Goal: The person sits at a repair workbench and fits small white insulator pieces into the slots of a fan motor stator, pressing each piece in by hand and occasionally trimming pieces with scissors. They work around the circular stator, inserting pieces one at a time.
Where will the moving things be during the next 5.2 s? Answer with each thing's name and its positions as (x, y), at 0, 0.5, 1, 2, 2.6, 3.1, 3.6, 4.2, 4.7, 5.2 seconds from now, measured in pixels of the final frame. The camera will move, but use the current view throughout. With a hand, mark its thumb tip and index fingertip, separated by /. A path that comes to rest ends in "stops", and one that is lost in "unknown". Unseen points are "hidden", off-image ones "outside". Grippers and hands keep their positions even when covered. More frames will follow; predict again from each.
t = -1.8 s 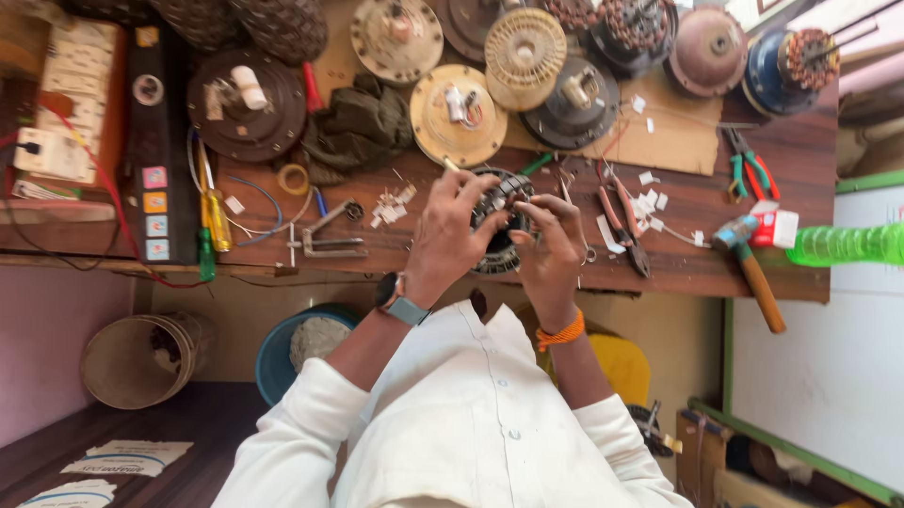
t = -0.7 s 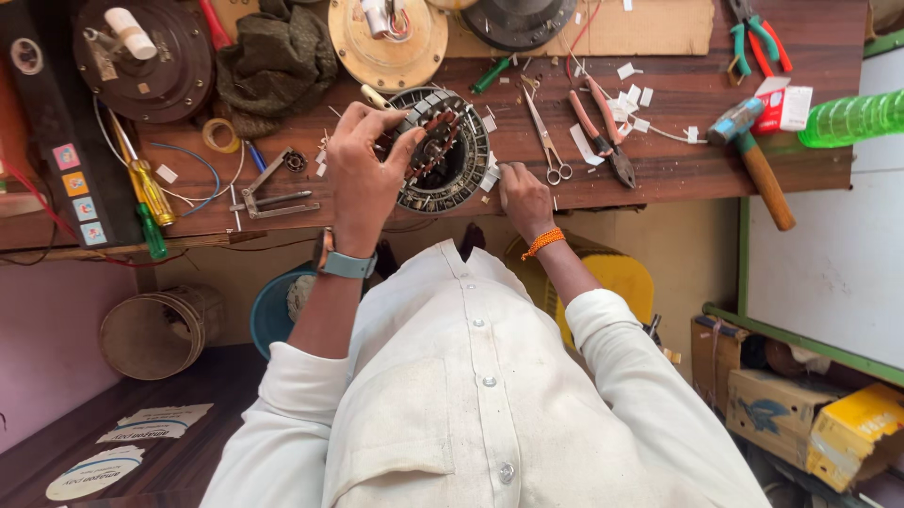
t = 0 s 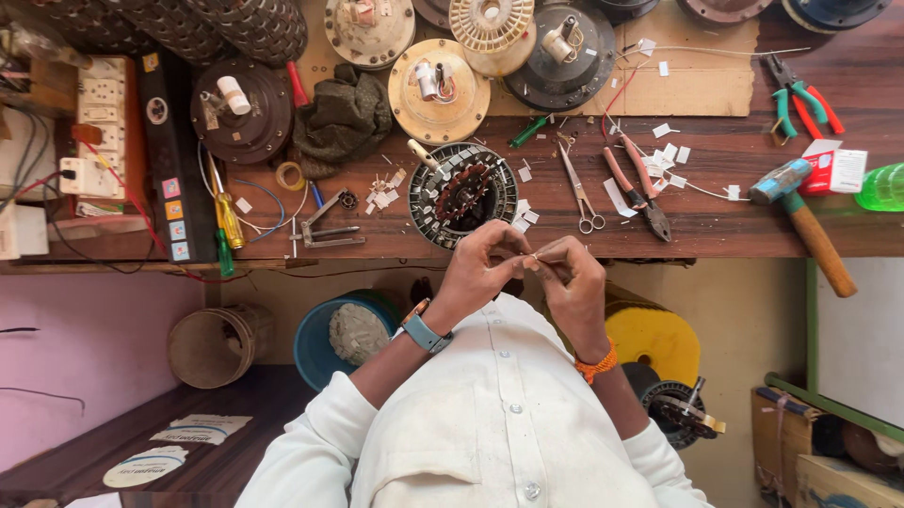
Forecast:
small white insulator piece: (533, 260) (534, 258) (526, 252) (541, 256) (547, 285) (540, 253) (527, 268) (529, 248) (524, 243) (538, 247)
left hand: (536, 261)/(530, 248) (527, 254)/(535, 248) (524, 254)/(524, 246) (536, 263)/(541, 244) (508, 230)/(516, 222) (529, 253)/(536, 244) (522, 271)/(527, 262) (522, 249)/(520, 247) (519, 242)/(507, 241) (535, 251)/(528, 239)
right hand: (532, 261)/(542, 260) (544, 257)/(535, 247) (531, 256)/(540, 252) (546, 255)/(553, 247) (561, 280)/(559, 265) (545, 256)/(541, 234) (532, 274)/(541, 266) (535, 249)/(541, 240) (528, 239)/(534, 233) (547, 249)/(544, 246)

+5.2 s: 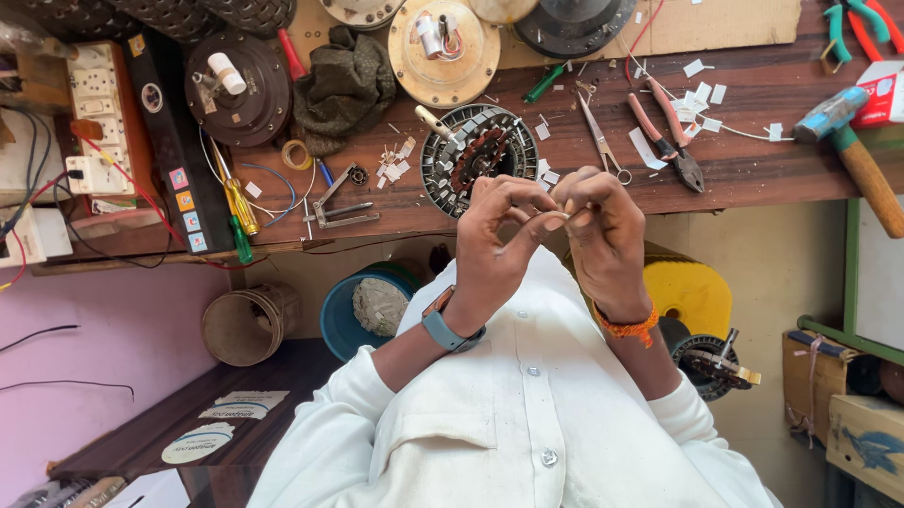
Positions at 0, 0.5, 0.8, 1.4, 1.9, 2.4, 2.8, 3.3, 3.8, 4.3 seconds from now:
small white insulator piece: (564, 214) (554, 229) (538, 230) (531, 212) (533, 216) (534, 187) (535, 180) (581, 200) (556, 239) hidden
left hand: (561, 219)/(552, 206) (551, 237)/(548, 222) (539, 224)/(533, 216) (526, 213)/(522, 196) (528, 220)/(532, 206) (551, 361)/(557, 362) (544, 353)/(548, 351) (505, 342)/(495, 350) (551, 301)/(541, 294) (515, 389)/(485, 361)
right hand: (575, 217)/(570, 212) (572, 216)/(556, 211) (547, 229)/(540, 227) (552, 195)/(540, 184) (530, 223)/(539, 213) (543, 199)/(530, 190) (557, 191)/(534, 190) (616, 188)/(588, 181) (549, 236)/(561, 231) (717, 470)/(710, 428)

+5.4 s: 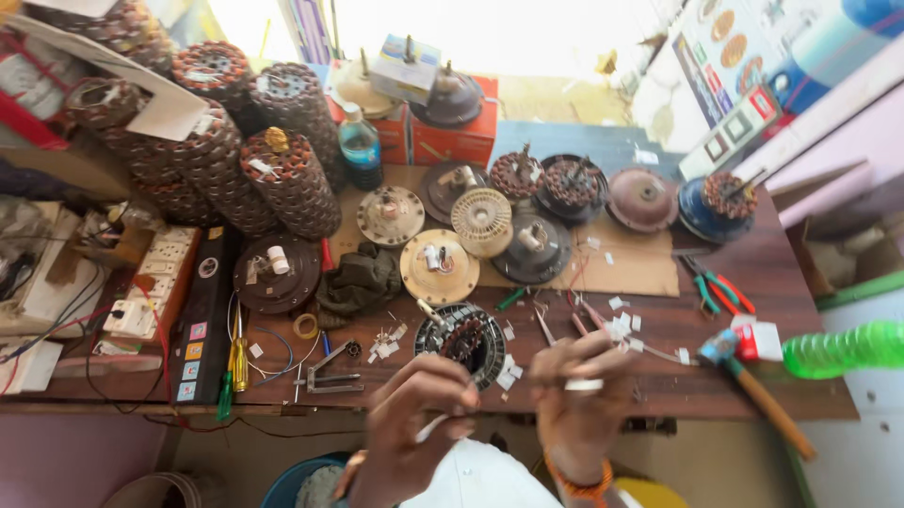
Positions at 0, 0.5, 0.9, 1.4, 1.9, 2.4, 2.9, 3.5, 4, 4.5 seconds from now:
steel scissors: (549, 336) (549, 336) (549, 336) (549, 336) (559, 349) (571, 395) (479, 387) (471, 396) (479, 395) (485, 397)
small white insulator piece: (583, 384) (498, 388) (499, 400) (488, 414) (450, 407) (468, 395) (462, 361) (454, 359) (460, 355) (464, 355)
left hand: (477, 413)/(470, 395) (491, 392)/(487, 381) (496, 405)/(490, 390) (481, 422)/(482, 411) (443, 402)/(442, 389) (460, 388)/(461, 379) (456, 350)/(457, 352) (449, 348)/(446, 352) (456, 345)/(452, 347) (461, 342)/(458, 346)
right hand: (568, 379)/(582, 370) (509, 392)/(503, 384) (501, 410)/(507, 401) (485, 423)/(496, 421) (562, 365)/(573, 354) (564, 417)/(592, 386) (480, 464)/(454, 432) (478, 472)/(453, 446) (485, 467)/(459, 438) (494, 472)/(473, 444)

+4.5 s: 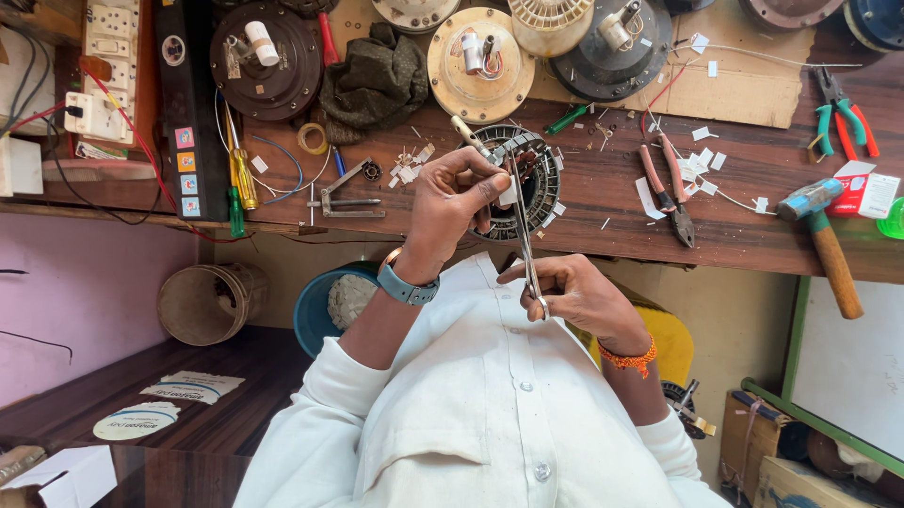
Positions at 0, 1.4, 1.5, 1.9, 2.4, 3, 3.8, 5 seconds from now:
steel scissors: (525, 243) (631, 209) (618, 213) (612, 202) stops
small white insulator piece: (506, 193) (473, 180) (478, 191) (493, 212) (512, 215) (507, 213) (507, 209) (505, 153)
left hand: (503, 178)/(500, 181) (471, 189)/(469, 162) (475, 198)/(478, 180) (485, 212)/(489, 212) (507, 218)/(506, 221) (503, 226)/(507, 200) (504, 209)/(497, 213) (484, 176)/(493, 136)
right hand: (525, 316)/(503, 286) (595, 236)/(603, 224) (589, 232)/(613, 226) (595, 209)/(597, 197) (519, 219)/(523, 209) (511, 213)/(516, 216) (513, 221)/(523, 211) (511, 152)/(512, 156)

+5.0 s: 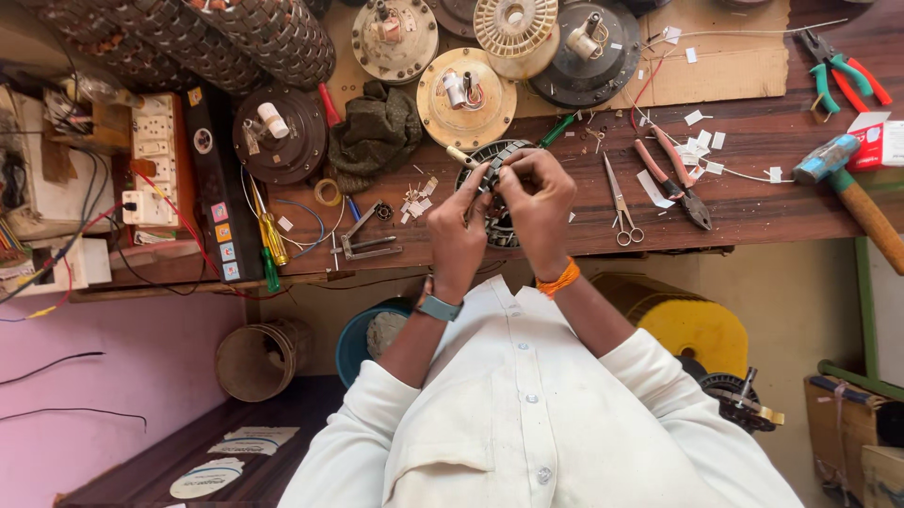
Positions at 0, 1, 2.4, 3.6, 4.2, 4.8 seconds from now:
copper-wound fan stator with shaft: (497, 172) (516, 180) (496, 191) (476, 189) stops
left hand: (485, 197)/(485, 160) (508, 175)/(499, 158) (485, 198)/(472, 167) (566, 269)/(558, 255) (552, 252)/(552, 236) (553, 264)/(556, 249)
right hand: (505, 170)/(507, 174) (594, 231)/(593, 227) (579, 203)/(578, 174) (570, 267)/(574, 265) (567, 251)/(572, 242) (562, 255)/(574, 250)

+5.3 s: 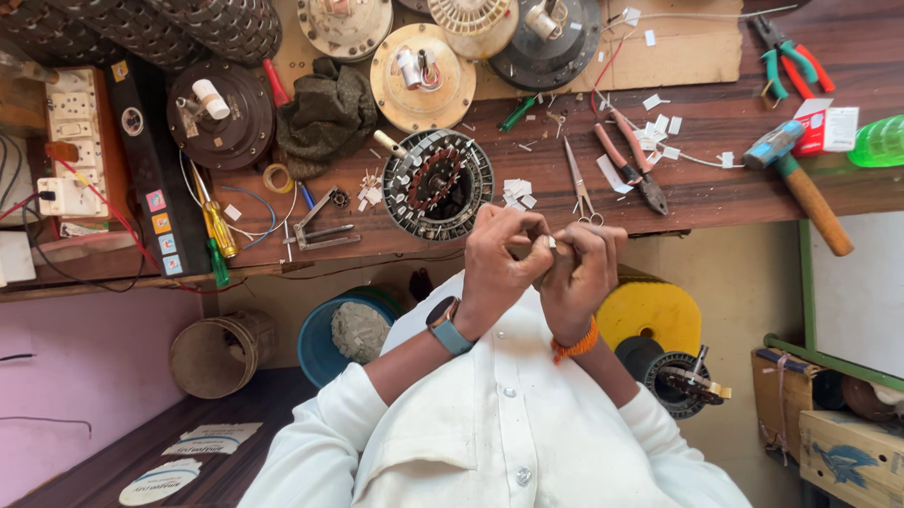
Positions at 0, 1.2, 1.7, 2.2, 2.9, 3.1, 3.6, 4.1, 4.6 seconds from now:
small white insulator piece: (551, 243) (535, 216) (550, 237) (522, 228) (530, 232) (530, 231) (523, 227) (525, 230) (518, 238)
left hand: (538, 239)/(540, 228) (532, 227)/(527, 209) (534, 237)/(550, 217) (513, 231)/(516, 232) (521, 235)/(523, 229) (522, 233)/(523, 228) (516, 231)/(512, 228) (529, 236)/(527, 223) (509, 242)/(516, 241)
right hand: (560, 235)/(564, 235) (547, 223)/(547, 212) (561, 223)/(549, 208) (524, 233)/(531, 219) (533, 231)/(541, 225) (535, 230)/(542, 226) (527, 230)/(533, 219) (536, 224)/(544, 221) (533, 241)/(522, 234)

